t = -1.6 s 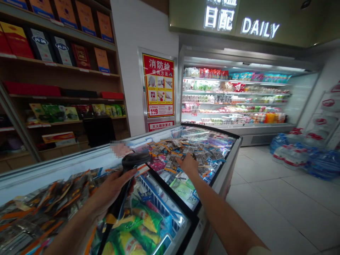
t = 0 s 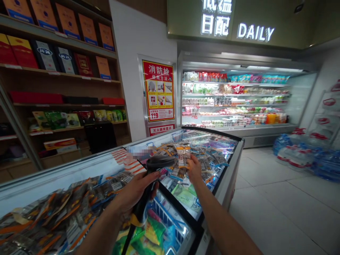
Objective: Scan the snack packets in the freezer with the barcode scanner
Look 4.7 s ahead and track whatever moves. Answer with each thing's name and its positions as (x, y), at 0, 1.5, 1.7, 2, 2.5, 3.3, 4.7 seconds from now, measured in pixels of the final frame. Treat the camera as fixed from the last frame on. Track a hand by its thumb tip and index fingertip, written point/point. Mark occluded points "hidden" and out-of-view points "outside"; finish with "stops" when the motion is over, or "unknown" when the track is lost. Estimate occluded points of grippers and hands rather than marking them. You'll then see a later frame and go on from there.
black and yellow barcode scanner: (149, 182) (109, 188) (123, 191) (133, 194) (139, 195) (139, 196) (71, 206)
blue-edged snack packet: hidden hidden hidden (183, 163) (182, 163) (181, 164) (151, 174)
left hand: (161, 171)/(159, 186) (125, 173)/(120, 189) (140, 177)/(134, 191) (147, 180)/(142, 195) (150, 182)/(149, 201) (149, 182)/(149, 190) (92, 186)/(87, 204)

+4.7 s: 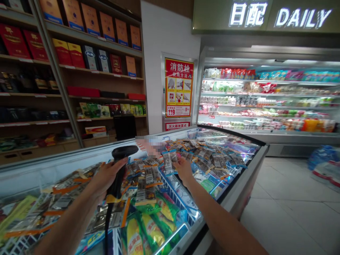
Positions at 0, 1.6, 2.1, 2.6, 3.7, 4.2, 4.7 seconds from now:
black and yellow barcode scanner: (119, 170) (161, 164) (166, 162) (168, 165) (122, 167) (98, 174) (125, 172)
blue-edged snack packet: hidden (191, 157) (195, 155) (196, 154) hidden (141, 171) hidden
left hand: (132, 159)/(128, 171) (171, 156)/(167, 165) (175, 154)/(172, 164) (178, 158)/(175, 170) (135, 157)/(132, 169) (113, 162)/(109, 175) (136, 160)/(132, 173)
right hand: (173, 163)/(171, 159) (192, 161)/(193, 156) (197, 154)/(197, 152) (198, 155)/(197, 151) unknown

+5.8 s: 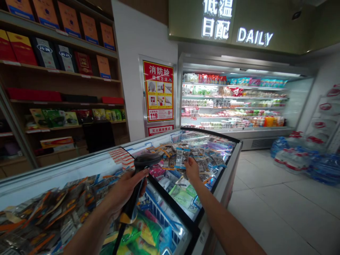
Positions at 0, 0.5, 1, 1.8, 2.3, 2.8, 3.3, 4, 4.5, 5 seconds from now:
black and yellow barcode scanner: (139, 181) (142, 183) (144, 186) (143, 186) (149, 184) (201, 171) (211, 182) (208, 186) (211, 186) (206, 183)
blue-edged snack packet: (182, 158) hidden hidden (182, 159) (177, 165) (188, 167) (170, 165) (173, 166) (171, 165) (168, 162)
left hand: (150, 169)/(147, 184) (153, 170)/(151, 186) (156, 172)/(152, 183) (155, 172)/(152, 182) (160, 171)/(156, 184) (191, 167)/(191, 164) (173, 171)/(165, 157) (170, 168)/(164, 155) (167, 166)/(165, 157) (167, 165)/(163, 162)

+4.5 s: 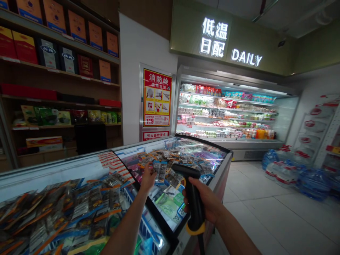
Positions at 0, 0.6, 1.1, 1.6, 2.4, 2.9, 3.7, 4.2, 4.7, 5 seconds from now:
black and yellow barcode scanner: (193, 195) (189, 191) (195, 187) (195, 196) (199, 198) (196, 202) (203, 194) (207, 195) (204, 192) (193, 195)
blue-edged snack packet: (160, 172) (156, 169) (157, 170) (152, 175) (151, 174) (151, 174) (149, 173) (149, 173) (149, 166) (152, 163)
right hand: (188, 177)/(185, 185) (184, 173)/(182, 183) (187, 175)/(188, 187) (184, 188)/(189, 198) (188, 189)/(193, 197) (186, 199)/(192, 208) (191, 185)/(197, 198) (195, 186)/(200, 197) (197, 178)/(196, 188) (190, 174)/(186, 184)

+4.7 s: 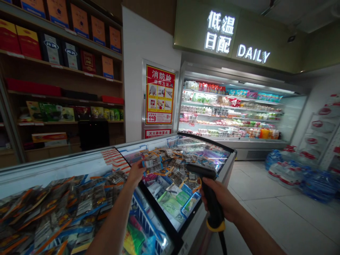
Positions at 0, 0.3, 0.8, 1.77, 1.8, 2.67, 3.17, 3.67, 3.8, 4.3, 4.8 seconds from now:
black and yellow barcode scanner: (209, 193) (198, 196) (195, 195) (171, 180) (169, 177) (162, 184) (163, 183) (177, 171) (174, 173) (169, 170) (167, 190)
blue-edged snack packet: (152, 164) (155, 162) (157, 162) (153, 163) (153, 162) (148, 163) (149, 163) (151, 169) (153, 168) (147, 158) (140, 158)
left hand: (148, 168)/(149, 159) (152, 167)/(149, 163) (151, 168)/(148, 164) (148, 170)/(147, 163) (148, 170)/(146, 162) (146, 169)/(143, 165) (146, 170)/(143, 167) (147, 161)/(146, 159) (153, 160)/(150, 157) (156, 159)/(155, 160) (139, 160)/(139, 160)
right hand: (202, 178)/(201, 188) (196, 174)/(191, 184) (196, 173)/(188, 180) (173, 162)/(170, 170) (171, 161)/(168, 169) (163, 166)/(159, 176) (163, 164)/(157, 172) (174, 160)/(174, 163) (171, 162)/(172, 165) (172, 158)/(170, 162) (162, 173)/(160, 181)

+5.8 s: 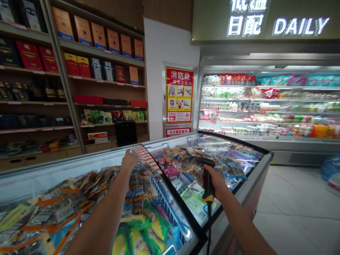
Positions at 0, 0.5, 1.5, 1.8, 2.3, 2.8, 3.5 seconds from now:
black and yellow barcode scanner: (207, 178) (221, 181) (205, 182) (205, 184) (211, 182) (207, 173) (205, 177)
orange-edged snack packet: hidden hidden (174, 158) (168, 154) (158, 154) (141, 155) hidden
right hand: (204, 165)/(203, 171) (218, 168)/(218, 174) (206, 171)/(201, 176) (204, 172)/(199, 177) (211, 171)/(204, 174) (210, 165)/(204, 167) (206, 169)/(198, 173)

